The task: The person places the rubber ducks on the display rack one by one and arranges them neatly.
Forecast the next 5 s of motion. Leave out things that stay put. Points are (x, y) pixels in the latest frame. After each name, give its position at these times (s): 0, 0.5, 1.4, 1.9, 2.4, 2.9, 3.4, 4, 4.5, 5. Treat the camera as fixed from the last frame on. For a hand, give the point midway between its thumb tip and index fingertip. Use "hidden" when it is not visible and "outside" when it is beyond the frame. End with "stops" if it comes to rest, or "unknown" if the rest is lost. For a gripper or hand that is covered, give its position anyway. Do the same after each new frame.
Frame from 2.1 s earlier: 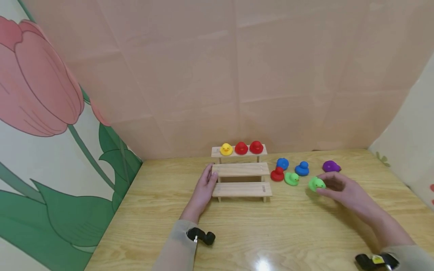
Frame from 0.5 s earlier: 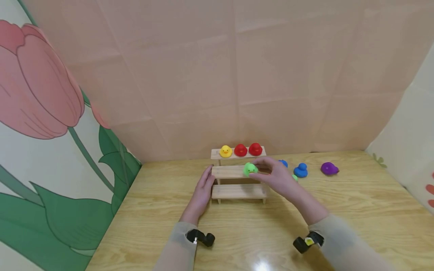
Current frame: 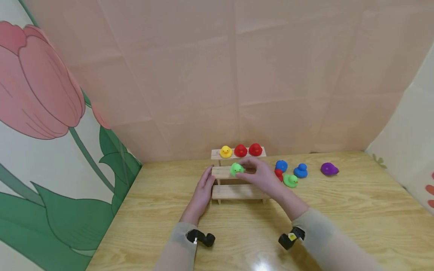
green rubber duck: (237, 170) (229, 170) (225, 171) stops
right hand: (244, 170) (236, 169) (232, 169) (232, 170) (238, 170) (261, 168) (286, 167) (295, 174) (294, 177) (297, 181)

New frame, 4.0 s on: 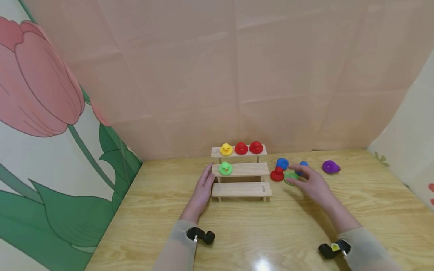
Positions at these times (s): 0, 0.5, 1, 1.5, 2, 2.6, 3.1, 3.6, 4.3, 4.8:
green rubber duck: (291, 178) (291, 178) (293, 182) (293, 183) (294, 180) (287, 168) (272, 165) (256, 166) (243, 167) (241, 168)
right hand: (296, 172) (295, 175) (298, 179) (299, 180) (301, 178) (296, 168) (281, 166) (264, 166) (250, 166) (248, 167)

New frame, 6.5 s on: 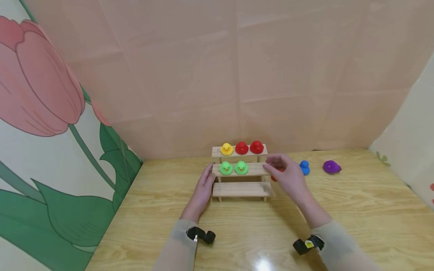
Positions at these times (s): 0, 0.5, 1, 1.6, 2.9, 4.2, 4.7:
red rubber duck: (275, 176) (275, 176) (275, 176) (279, 174) (286, 183) (285, 186) (287, 179)
right hand: (273, 162) (287, 161) (284, 167) (283, 172) (292, 182) (292, 185) (294, 179)

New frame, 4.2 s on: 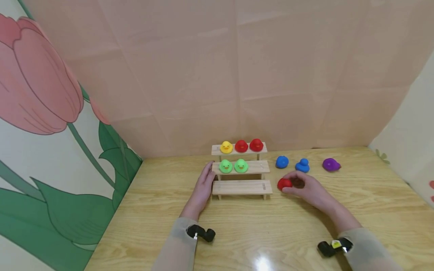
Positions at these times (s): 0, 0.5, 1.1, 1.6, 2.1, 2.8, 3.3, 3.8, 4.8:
red rubber duck: (285, 184) (287, 177) (279, 167) (266, 164) (258, 164) stops
right hand: (291, 183) (294, 177) (287, 167) (272, 163) (264, 163) (263, 164) (267, 162) (288, 157) (286, 159)

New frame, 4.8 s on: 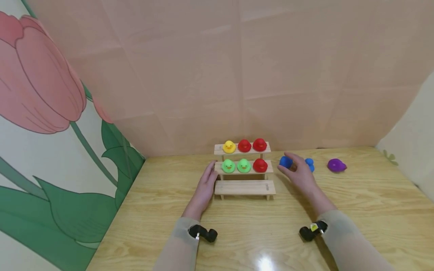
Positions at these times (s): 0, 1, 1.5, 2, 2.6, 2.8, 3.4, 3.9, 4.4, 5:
blue rubber duck: (285, 162) (283, 169) (285, 171) (287, 173) (284, 179) (284, 179) (287, 179) (284, 179) (272, 180) (250, 186)
right hand: (290, 159) (291, 165) (292, 169) (290, 172) (289, 177) (290, 177) (294, 176) (292, 177) (280, 181) (257, 187)

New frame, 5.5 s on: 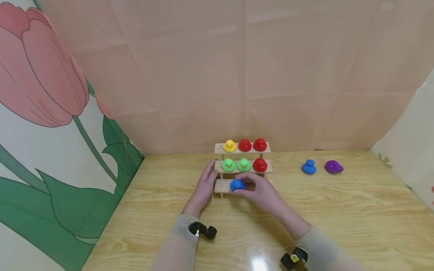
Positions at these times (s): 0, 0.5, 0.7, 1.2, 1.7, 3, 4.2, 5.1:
right hand: (242, 185) (237, 185) (235, 185) (234, 185) (235, 184) (289, 165) (314, 163) (314, 160)

